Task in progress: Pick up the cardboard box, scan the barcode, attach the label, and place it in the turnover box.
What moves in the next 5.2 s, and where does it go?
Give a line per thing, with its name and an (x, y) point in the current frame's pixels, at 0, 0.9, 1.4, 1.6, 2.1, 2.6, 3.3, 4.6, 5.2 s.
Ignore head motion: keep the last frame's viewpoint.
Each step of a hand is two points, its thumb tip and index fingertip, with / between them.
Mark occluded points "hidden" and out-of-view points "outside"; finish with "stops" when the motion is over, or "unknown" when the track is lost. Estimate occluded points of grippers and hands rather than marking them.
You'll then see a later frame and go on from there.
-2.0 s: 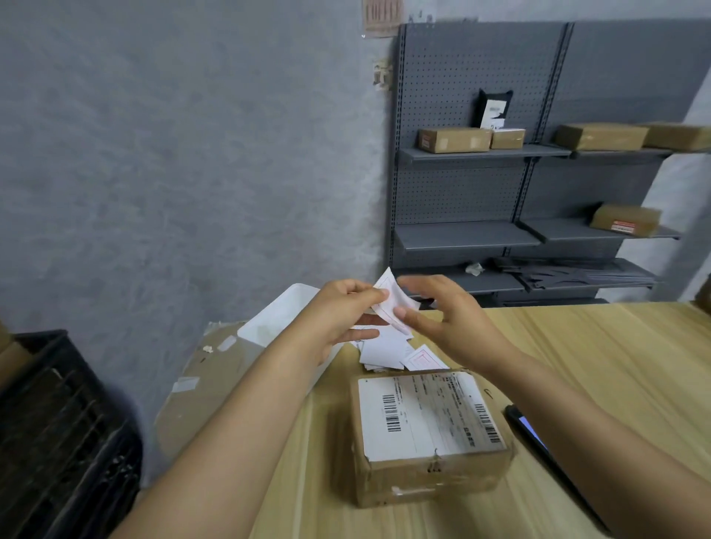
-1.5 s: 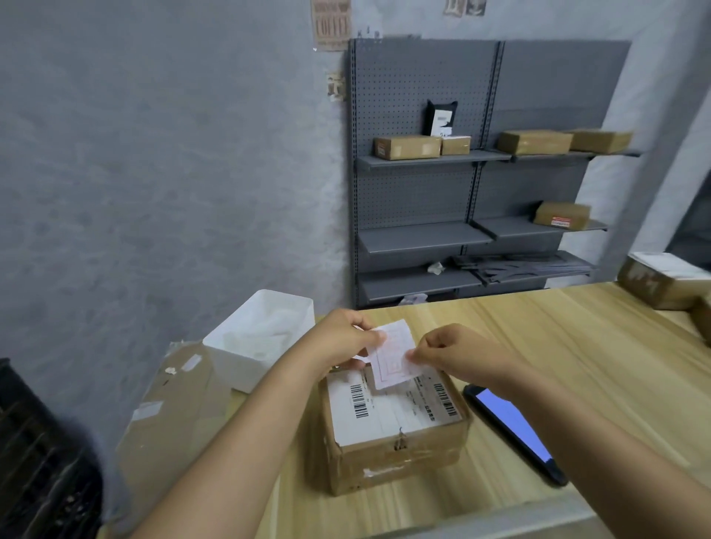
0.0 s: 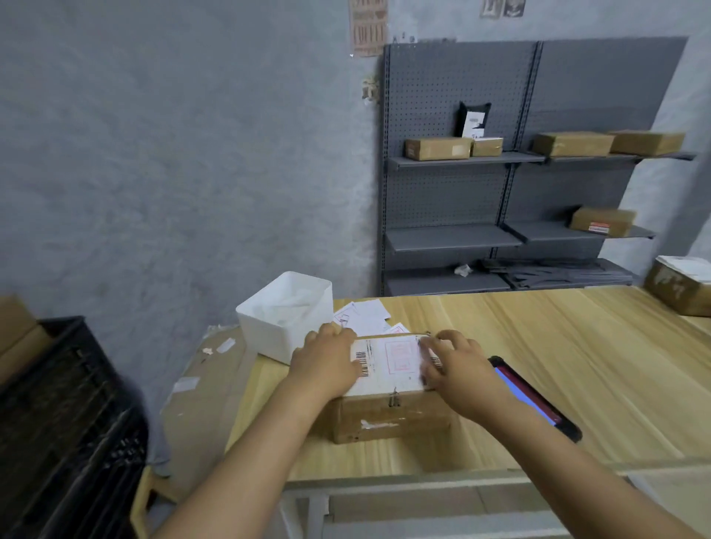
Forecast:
taped cardboard box with shipping label: (391, 391) outside outside outside outside outside outside hidden hidden
white sticker label with red stamp: (401, 356) outside outside outside outside outside outside hidden hidden
left hand: (357, 358)/(351, 332) outside outside outside outside outside (110, 390)/(120, 343) outside outside
right hand: (423, 359)/(421, 336) (70, 408)/(95, 377) outside outside outside outside (203, 387)/(210, 334) outside outside

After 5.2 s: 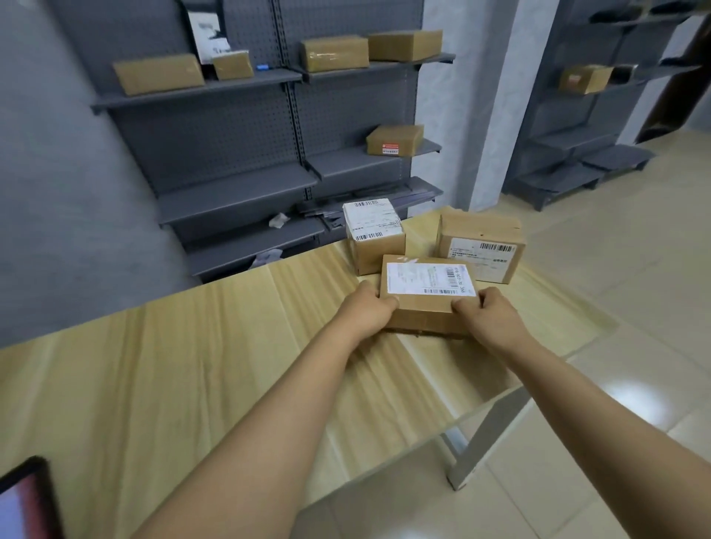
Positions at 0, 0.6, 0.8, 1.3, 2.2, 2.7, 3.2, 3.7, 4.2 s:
flat cardboard box with shipping label: (428, 295) (112, 366) outside outside outside outside outside stops
black handheld barcode scanner: (22, 509) (22, 509) (22, 509) (22, 509) outside outside outside outside outside
left hand: (393, 294)/(386, 299) (62, 396)/(65, 383) outside outside outside outside outside outside outside
right hand: (458, 299)/(472, 299) (158, 369)/(186, 350) outside outside outside outside outside outside outside

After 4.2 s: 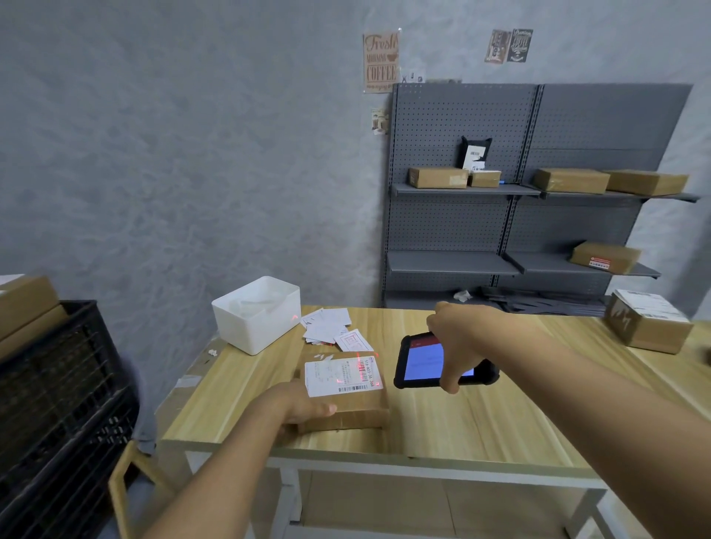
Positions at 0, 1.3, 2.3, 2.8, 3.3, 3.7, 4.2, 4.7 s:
flat cardboard box with shipping label: (344, 389) (343, 390) (343, 363) (341, 383) (345, 395) (348, 396) (348, 398) (347, 407)
black handheld barcode scanner: (441, 360) (441, 359) (452, 354) (441, 385) (426, 409) (429, 408) (423, 396) (423, 396)
left hand: (337, 407)/(327, 377) (336, 406)/(323, 378) (331, 388)/(301, 350) (331, 394)/(298, 368) (334, 403)/(318, 392) (327, 395)/(310, 398) (321, 377)/(304, 395) (316, 338)/(313, 344)
right hand: (447, 390)/(445, 346) (445, 391)/(443, 347) (462, 384)/(448, 334) (439, 411)/(445, 370) (409, 426)/(436, 401) (412, 428)/(435, 400) (394, 351)/(418, 365) (350, 347)/(360, 335)

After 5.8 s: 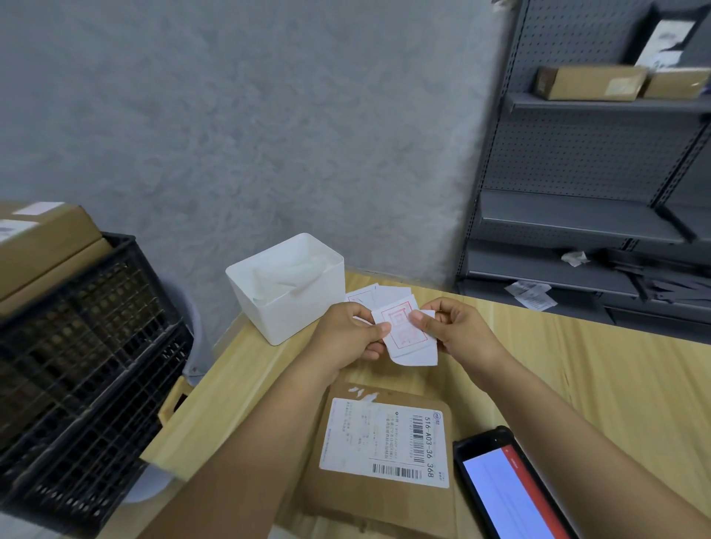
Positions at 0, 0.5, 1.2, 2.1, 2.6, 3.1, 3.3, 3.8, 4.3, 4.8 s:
flat cardboard box with shipping label: (384, 458) (384, 458) (384, 458) (384, 458) (384, 458) (384, 458) (384, 458) (389, 448) (252, 390) outside
white sticker label with red stamp: (403, 328) (367, 321) (374, 326) (362, 423) (363, 426) (363, 431) (367, 434) (358, 438) (202, 384) outside
white label backing paper: hidden (426, 328) (432, 363) stops
left hand: (386, 323)/(376, 325) (344, 318)/(334, 325) (356, 316)/(355, 328) (357, 387)/(333, 396) (360, 402)/(343, 391) (357, 410)/(361, 365) (361, 419)/(372, 377) (334, 423)/(333, 433) (180, 383)/(177, 371) outside
right hand: (411, 313)/(417, 320) (437, 307)/(447, 320) (387, 322)/(392, 333) (387, 419)/(416, 444) (380, 432)/(400, 432) (384, 416)/(374, 369) (384, 421)/(373, 378) (435, 456)/(450, 480) (295, 397)/(297, 371) (13, 386)/(29, 353)

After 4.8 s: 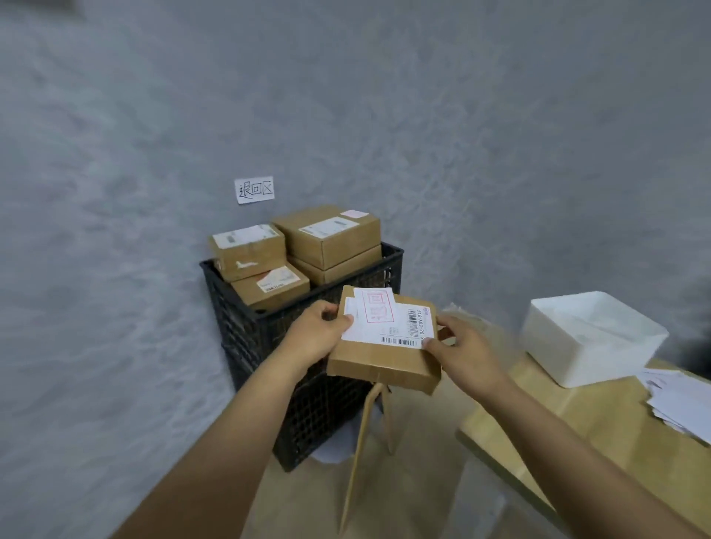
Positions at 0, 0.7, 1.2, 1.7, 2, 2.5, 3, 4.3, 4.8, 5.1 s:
flat cardboard box with shipping label: (386, 338) (276, 278) (273, 276) (271, 276) (271, 276) hidden hidden hidden hidden hidden
white sticker label with red stamp: (377, 306) (257, 258) (258, 261) (261, 265) (261, 265) hidden hidden hidden hidden hidden
left hand: (350, 309)/(338, 304) (253, 272)/(251, 270) (257, 271)/(249, 265) (323, 287)/(325, 272) (424, 315)/(436, 291) outside unknown
right hand: (424, 335)/(425, 316) (293, 267)/(301, 256) (293, 265)/(298, 252) (360, 297)/(362, 278) (482, 347)/(485, 315) unknown

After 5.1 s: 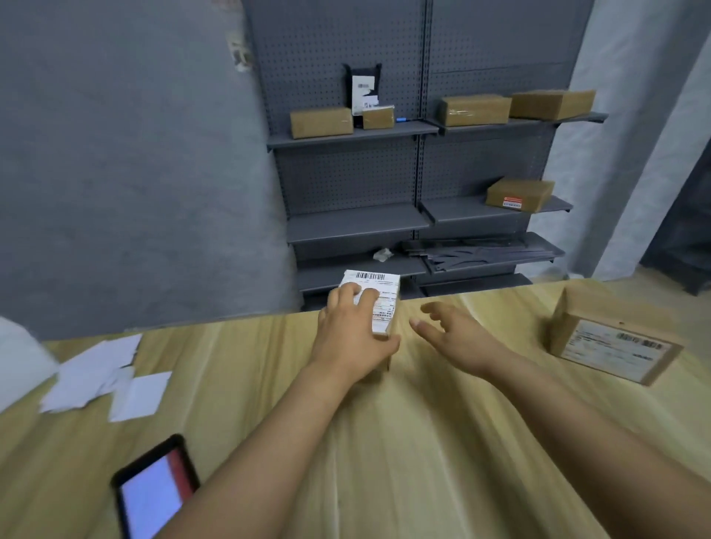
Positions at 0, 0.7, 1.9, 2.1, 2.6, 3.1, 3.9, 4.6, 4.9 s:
black handheld barcode scanner: (156, 492) (156, 492) (171, 505) (176, 503) (129, 491) (139, 498) (240, 484) (233, 495) (233, 495)
small narrow cardboard box with white label: (369, 309) (300, 389) (5, 456) (4, 459) (20, 449) (31, 447) (64, 502) stops
left hand: (398, 333)/(377, 292) (299, 387)/(279, 340) outside outside (6, 461)/outside (24, 456)/outside (10, 480)/(38, 484) (28, 417)/(38, 413) (67, 396)/(82, 396)
right hand: (409, 321)/(420, 307) (307, 375)/(324, 354) outside/(200, 477) outside/(198, 479) outside/(144, 447) outside/(152, 453) (198, 530)/(248, 454) (152, 401)/(162, 388) (104, 391)/(142, 385)

